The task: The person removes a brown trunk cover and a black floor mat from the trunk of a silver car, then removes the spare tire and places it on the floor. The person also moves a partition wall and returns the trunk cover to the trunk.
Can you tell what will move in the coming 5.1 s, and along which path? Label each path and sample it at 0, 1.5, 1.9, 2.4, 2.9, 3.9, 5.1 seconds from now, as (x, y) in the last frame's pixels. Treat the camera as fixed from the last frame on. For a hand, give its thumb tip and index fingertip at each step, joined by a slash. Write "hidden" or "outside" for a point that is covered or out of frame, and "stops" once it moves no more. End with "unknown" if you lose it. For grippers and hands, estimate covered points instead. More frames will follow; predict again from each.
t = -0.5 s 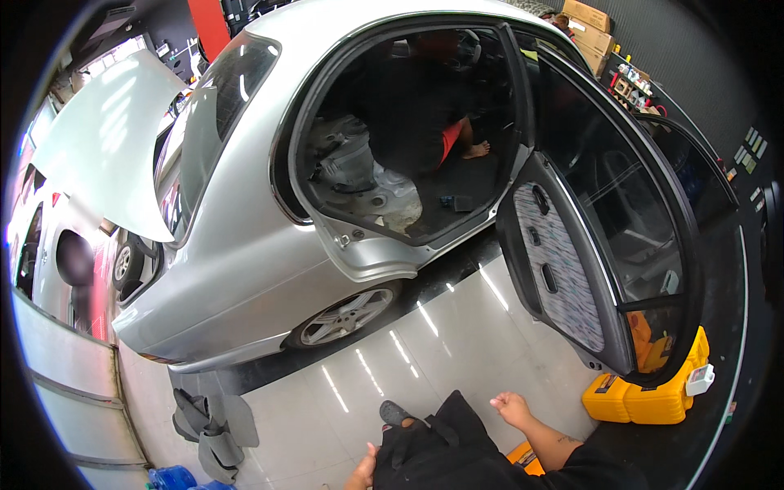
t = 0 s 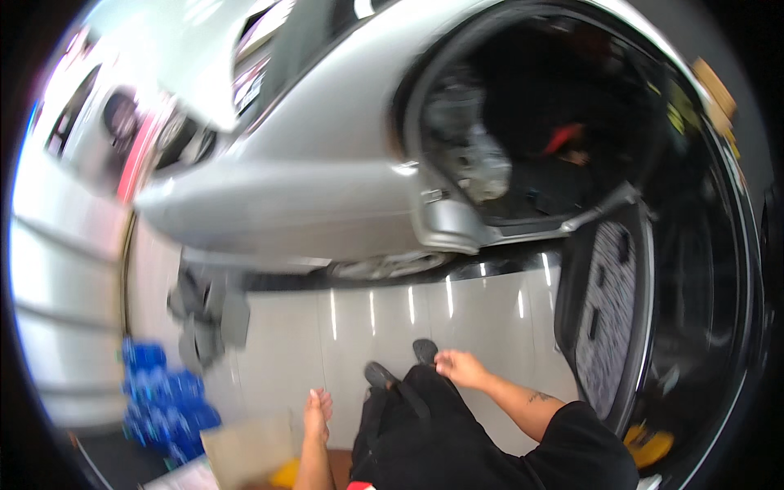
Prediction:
left hand: (312, 390)/(322, 389) (223, 402)/(226, 408) (155, 335)/(156, 339) (127, 212)/(128, 212) (137, 255)/(138, 258) (158, 141)/(158, 145) (204, 67)/(208, 67)
right hand: (439, 367)/(438, 359) (128, 212)/(127, 206) (133, 214)/(133, 208) (141, 213)/(147, 210) (154, 148)/(160, 144) (202, 97)/(209, 96) (206, 70)/(208, 72)

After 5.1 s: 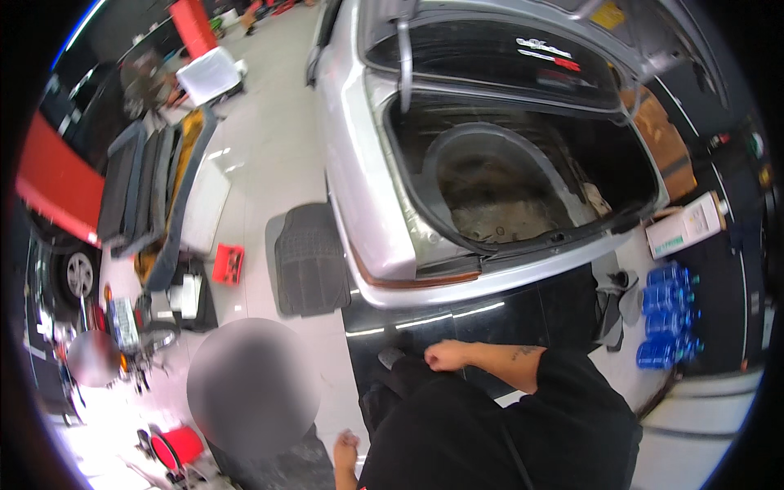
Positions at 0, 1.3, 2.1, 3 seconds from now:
left hand: (353, 436)/(348, 430) (350, 419)/(343, 416) (455, 367)/(445, 366) (431, 188)/(418, 190)
right hand: (432, 369)/(431, 365) (478, 448)/(476, 442) (529, 433)/(524, 433) (557, 245)/(559, 237)

